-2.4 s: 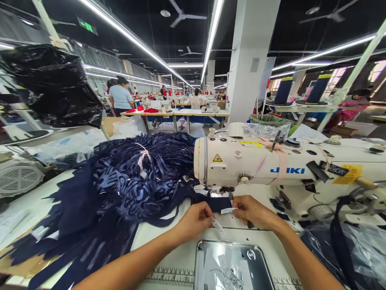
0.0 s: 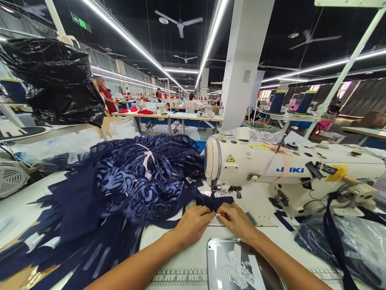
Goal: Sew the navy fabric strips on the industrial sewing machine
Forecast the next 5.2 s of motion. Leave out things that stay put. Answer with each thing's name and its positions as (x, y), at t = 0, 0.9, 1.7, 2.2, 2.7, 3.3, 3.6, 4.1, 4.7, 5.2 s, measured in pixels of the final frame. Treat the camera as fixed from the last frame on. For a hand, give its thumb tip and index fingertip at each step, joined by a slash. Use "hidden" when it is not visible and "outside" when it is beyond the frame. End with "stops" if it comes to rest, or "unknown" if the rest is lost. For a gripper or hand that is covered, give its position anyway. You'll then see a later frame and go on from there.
small white garment labels: (217, 214) (214, 216) (216, 219) (217, 216) (216, 217) (218, 224) (220, 223) (221, 224) (219, 219) (220, 220)
left hand: (208, 220)/(217, 217) (201, 223)/(213, 211) (212, 223)/(214, 220) (208, 220)/(207, 222) (209, 221)/(211, 223) (215, 225)/(220, 229) (216, 224)/(221, 227) (215, 226)/(221, 229) (213, 221)/(217, 225) (215, 222)/(219, 226)
right hand: (220, 216)/(219, 222) (223, 214)/(221, 220) (225, 218)/(225, 226) (226, 215)/(227, 224) (226, 216)/(227, 225) (225, 222)/(221, 229) (223, 222)/(222, 227) (224, 224)/(223, 228) (228, 220)/(226, 226) (227, 222)/(223, 225)

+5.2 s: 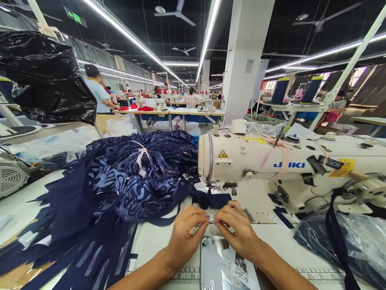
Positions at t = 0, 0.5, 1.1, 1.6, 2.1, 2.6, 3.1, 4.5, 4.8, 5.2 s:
left hand: (207, 221)/(211, 225) (208, 222)/(212, 226) (208, 221)/(211, 226) (206, 218)/(207, 224) (205, 217)/(205, 222) (207, 220)/(209, 222) (204, 221)/(209, 222) (203, 217)/(213, 212) stops
right hand: (220, 221)/(215, 225) (220, 221)/(212, 223) (219, 221)/(214, 227) (220, 218)/(225, 228) (209, 228)/(212, 223) (213, 217)/(215, 225) (216, 216)/(216, 225) (220, 213)/(217, 218) stops

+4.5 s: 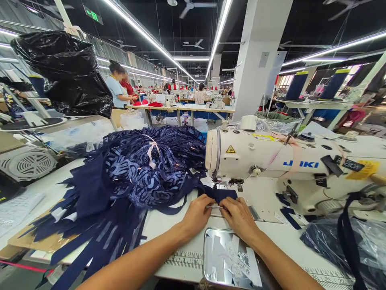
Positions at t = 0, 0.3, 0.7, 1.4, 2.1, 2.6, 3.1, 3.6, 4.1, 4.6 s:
small white garment labels: (215, 206) (217, 208) (216, 208) (217, 209) (217, 210) (218, 210) (217, 208) (216, 209) (220, 211) (220, 213)
left hand: (208, 209)/(218, 205) (208, 208)/(220, 207) (208, 211)/(220, 206) (210, 212)/(220, 209) (207, 212)/(219, 212) (211, 211)/(218, 214) (210, 212)/(216, 213) (208, 212)/(217, 212) (218, 214)/(223, 212) (221, 214)/(226, 210)
right hand: (224, 207)/(221, 211) (224, 206)/(221, 212) (225, 206)/(221, 213) (225, 208)/(222, 214) (224, 208)/(222, 215) (224, 207)/(222, 215) (223, 207)/(222, 211) (223, 207)/(224, 213) (222, 208)/(227, 213) (223, 212)/(228, 215)

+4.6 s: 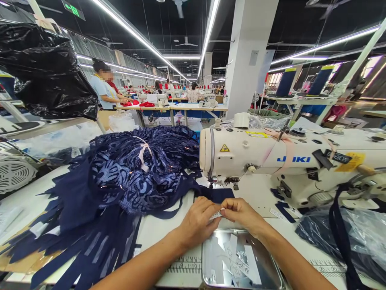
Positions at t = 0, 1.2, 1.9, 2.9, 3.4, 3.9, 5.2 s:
small white garment labels: (217, 214) (211, 213) (203, 213) hidden hidden hidden hidden
navy fabric strip: (218, 194) (218, 194) (205, 195) (212, 193) (210, 193) (211, 192) (213, 194)
left hand: (218, 216)/(223, 211) (213, 213)/(213, 216) (200, 217)/(206, 221) (207, 196)/(207, 202) (205, 203)/(204, 205) (209, 198)/(206, 202) (210, 203)/(207, 207)
right hand: (220, 213)/(226, 216) (217, 211)/(221, 220) (218, 200)/(211, 201) (217, 193)/(215, 197) (216, 198)/(213, 206) (215, 199)/(213, 202) (219, 205)/(211, 206)

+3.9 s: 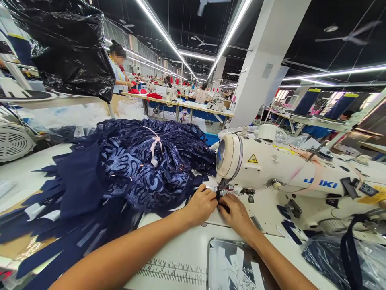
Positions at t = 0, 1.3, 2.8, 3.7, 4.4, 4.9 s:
left hand: (217, 203)/(213, 207) (217, 209)/(213, 213) (212, 206)/(217, 204) (209, 206)/(216, 205) (205, 201)/(216, 200) (205, 192)/(216, 194)
right hand: (222, 206)/(220, 208) (228, 213)/(219, 212) (228, 214)/(218, 212) (227, 213)/(217, 210) (227, 209)/(218, 205) (225, 209)/(219, 198)

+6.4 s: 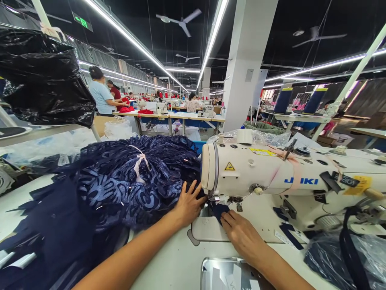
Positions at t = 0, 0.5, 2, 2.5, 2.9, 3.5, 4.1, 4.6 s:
navy fabric strip: (218, 209) (218, 210) (201, 184) (195, 191) (190, 209) (186, 205) (182, 206) (183, 242)
left hand: (202, 206)/(207, 199) (201, 205)/(207, 198) (196, 189)/(197, 183) (192, 199)/(184, 197) (182, 222)/(181, 214) (175, 211)/(174, 212) (172, 209)/(171, 211) (182, 218)/(183, 241)
right hand: (230, 229)/(222, 224) (228, 226)/(220, 223) (229, 201)/(223, 200) (254, 230)/(254, 233) (222, 230)/(229, 235) (195, 214)/(198, 218) (190, 227)/(203, 233) (191, 234)/(204, 246)

